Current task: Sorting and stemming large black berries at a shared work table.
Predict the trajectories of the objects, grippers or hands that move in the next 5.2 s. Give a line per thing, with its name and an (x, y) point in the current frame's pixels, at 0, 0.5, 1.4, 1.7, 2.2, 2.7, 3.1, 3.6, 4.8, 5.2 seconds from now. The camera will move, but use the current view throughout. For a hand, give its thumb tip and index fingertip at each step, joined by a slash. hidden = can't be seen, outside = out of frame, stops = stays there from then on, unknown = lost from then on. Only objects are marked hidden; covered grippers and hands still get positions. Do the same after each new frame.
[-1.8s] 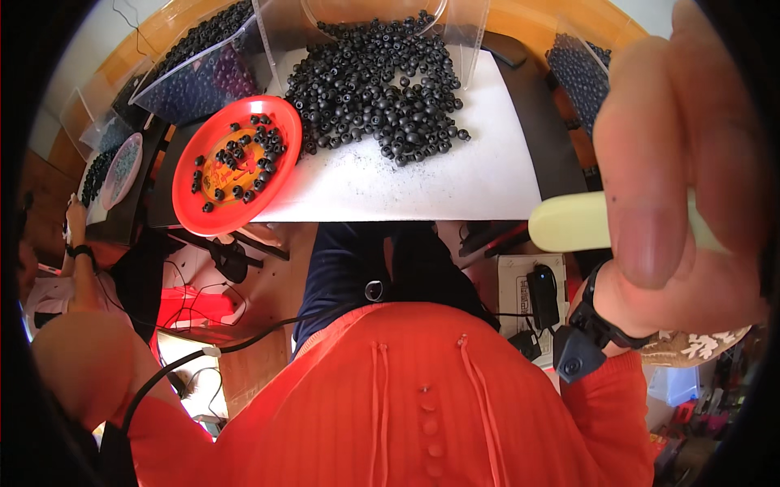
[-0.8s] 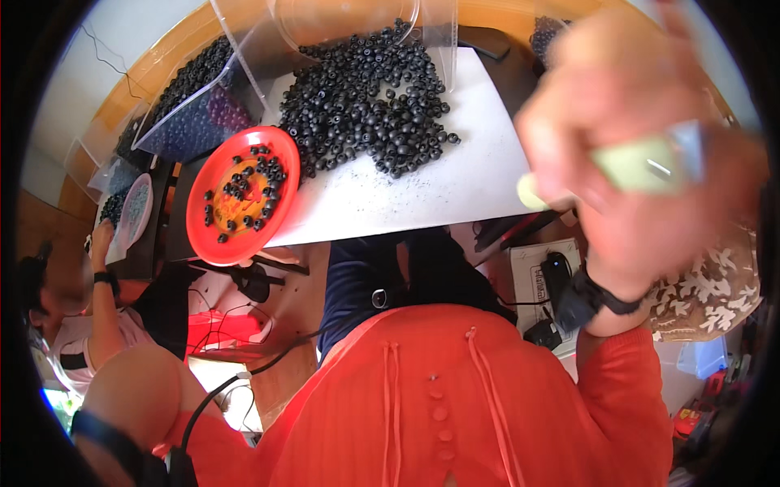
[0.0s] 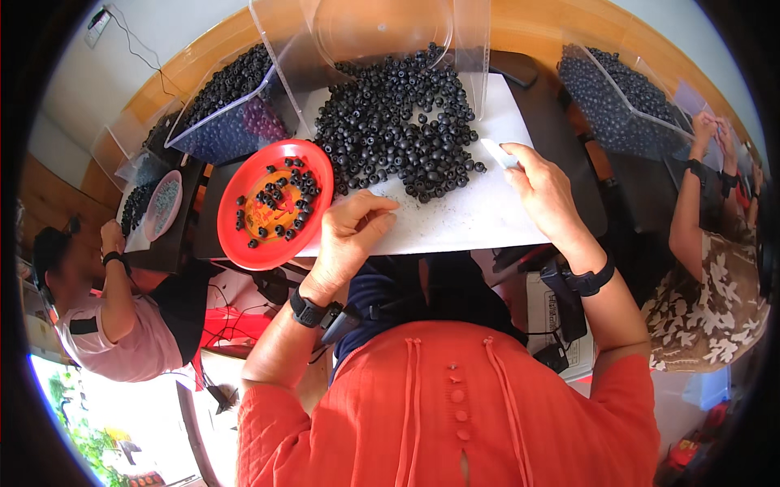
small knife with pale yellow-green handle: (511, 163) (503, 172) (433, 154) (475, 153) (443, 197) (455, 178) (461, 169) (470, 168) (473, 170) (441, 180)
large black berry: hidden hidden hidden hidden hidden (397, 199) (390, 213) hidden (389, 212) (385, 208)
left hand: (392, 222)/(396, 211) (397, 224)/(397, 210) (404, 230)/(406, 211) (403, 230)/(400, 217) (390, 217)/(388, 199) (392, 208)/(397, 192) (384, 218)/(388, 194) (255, 482)/(144, 80) (389, 222)/(376, 217) (382, 215)/(379, 211)
right hand: (505, 172)/(503, 149) (505, 181)/(514, 172) (432, 164)/(438, 150) (474, 167)/(472, 151) (443, 197)/(456, 194) (456, 176)/(464, 176) (452, 178)/(464, 176) (455, 179)/(467, 172) (465, 178)/(474, 172) (443, 187)/(450, 177)

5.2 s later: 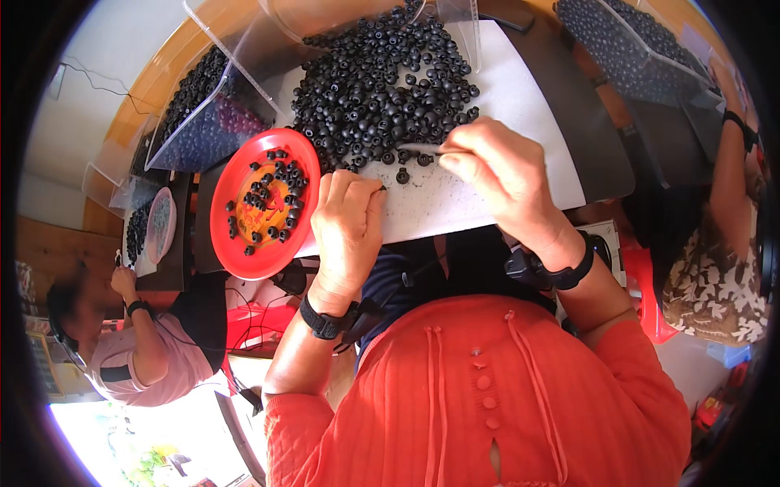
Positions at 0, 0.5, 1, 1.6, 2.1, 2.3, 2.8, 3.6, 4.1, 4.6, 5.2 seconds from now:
small knife with pale yellow-green handle: (441, 150) (424, 166) (418, 165) (423, 169) (423, 172) (422, 173) (422, 175) (444, 156) (446, 162) (443, 163) (434, 167)
large black berry: (383, 187) (380, 187) (381, 180) (384, 182) (384, 185) (383, 185) (383, 189) (252, 199) hidden hidden hidden
large black berry: (402, 177) (402, 177) (402, 177) (402, 177) (402, 177) (402, 177) (402, 177) (402, 177) (404, 180) (402, 186) (390, 192)
left hand: (381, 195)/(376, 192) (375, 191)/(377, 180) (369, 184)/(383, 164) (377, 185)/(388, 161) (376, 188)/(387, 160) (376, 188)/(386, 161) (375, 189)/(389, 165) (272, 190)/(273, 168) (392, 186)/(406, 172) (392, 193)/(402, 175) (383, 200)/(388, 182)
right hand: (446, 157)/(452, 145) (417, 175)/(438, 167) (410, 175)/(432, 168) (412, 180)/(449, 176) (411, 181)/(450, 177) (411, 182)/(450, 178) (414, 187)/(448, 182) (440, 163)/(457, 157) (440, 171)/(455, 162) (438, 172)/(454, 164) (427, 179)/(448, 170)

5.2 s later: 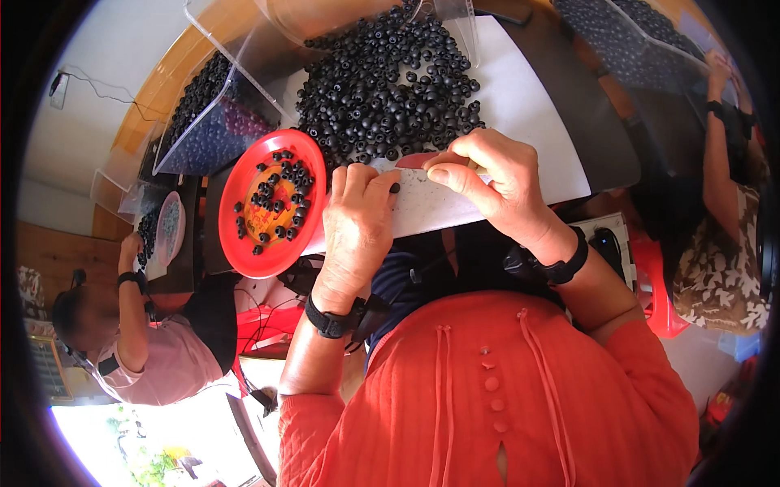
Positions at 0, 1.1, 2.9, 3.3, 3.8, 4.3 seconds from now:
small knife with pale yellow-green handle: (436, 161) (430, 166) (431, 172) (448, 156) (462, 144) (462, 147)
left hand: (389, 196)/(393, 178) (392, 185)/(402, 167) (384, 187)/(395, 167) (304, 205)/(305, 182) (454, 187)/(445, 134) (395, 199)/(402, 174)
right hand: (430, 172)/(451, 163) (425, 174)/(451, 169) (427, 177)/(452, 173) (443, 160)/(459, 156) (462, 149)/(468, 145) (461, 153)/(467, 147)

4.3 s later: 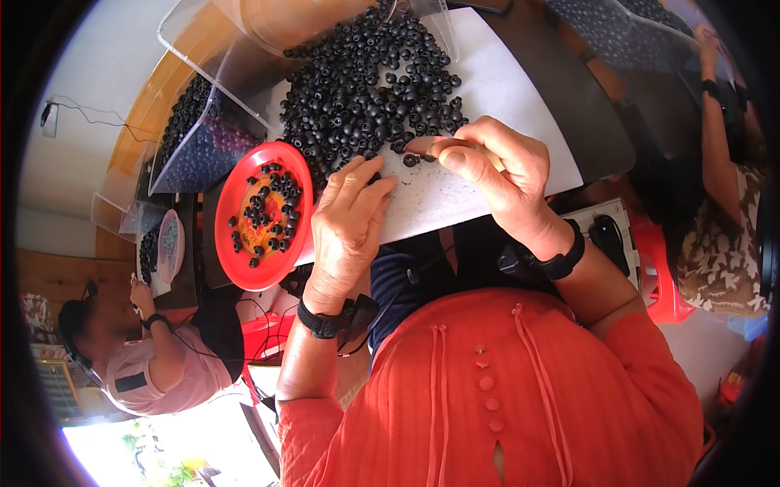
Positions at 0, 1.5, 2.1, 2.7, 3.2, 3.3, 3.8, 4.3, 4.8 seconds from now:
small knife with pale yellow-green handle: (442, 146) (422, 164) (408, 181) (419, 167) (426, 154) (412, 152) (407, 165) (435, 155) (410, 165)
large black berry: (374, 179) (364, 185) (370, 194) (366, 195) (379, 186) (379, 180) stops
left hand: (383, 203)/(389, 178) (363, 195)/(359, 183) (361, 205)/(366, 187) (364, 204)/(362, 193) (377, 193)/(383, 181) (371, 186)/(383, 172) (370, 180)/(391, 165) (358, 184)/(373, 165) (366, 184)/(377, 161)
right hand: (441, 153)/(448, 146) (422, 172)/(438, 161) (412, 179)/(434, 177) (429, 168)/(447, 166) (428, 166)/(452, 157) (410, 166)/(426, 154) (391, 183)/(395, 166) (412, 181)/(431, 156) (410, 169)/(440, 165)

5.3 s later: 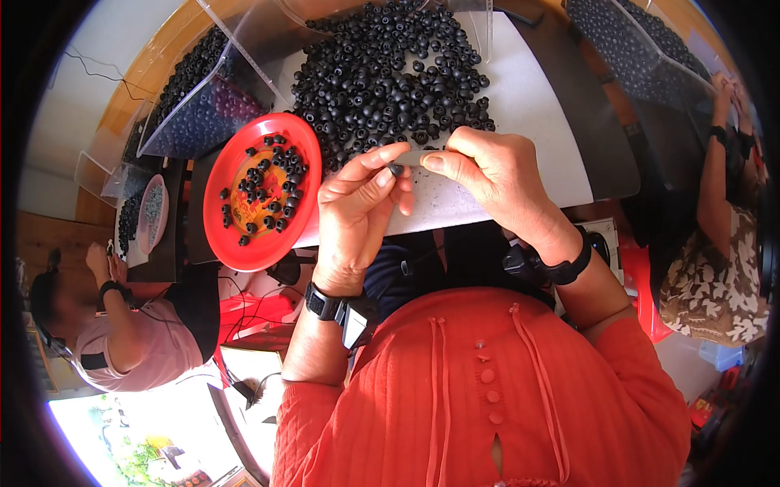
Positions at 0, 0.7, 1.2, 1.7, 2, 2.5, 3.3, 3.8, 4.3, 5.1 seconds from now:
small knife with pale yellow-green handle: (429, 156) (427, 157) (427, 158) (427, 158) (426, 159) (426, 163) (458, 139) (456, 144) (450, 151) (446, 158)
large black berry: (395, 168) (392, 169) (392, 168) (391, 167) (393, 168) (392, 169) (259, 170) hidden hidden hidden

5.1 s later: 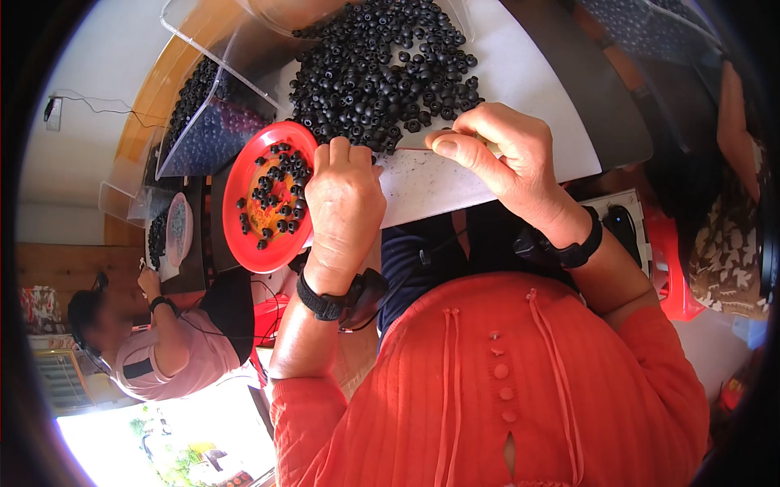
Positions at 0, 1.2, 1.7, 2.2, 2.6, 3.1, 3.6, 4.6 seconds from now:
small knife with pale yellow-green handle: (434, 142) (427, 142) (427, 146) (426, 147) (426, 149) (428, 144) (451, 130) (451, 136)
large black berry: (373, 159) (388, 160) (389, 162) (387, 164) (389, 166) (386, 165) hidden hidden
left hand: (365, 169)/(367, 158) (381, 164)/(389, 143) (385, 166)/(393, 140) (385, 168)/(392, 140) (386, 169)/(395, 145) (383, 169)/(392, 146) (269, 185)/(264, 165) (401, 177)/(394, 168)
right hand: (432, 146)/(459, 140) (427, 144)/(464, 148) (424, 148)/(467, 153) (423, 152)/(469, 154) (421, 156)/(467, 156) (425, 150)/(468, 154) (449, 131)/(466, 135) (450, 139)/(466, 135)

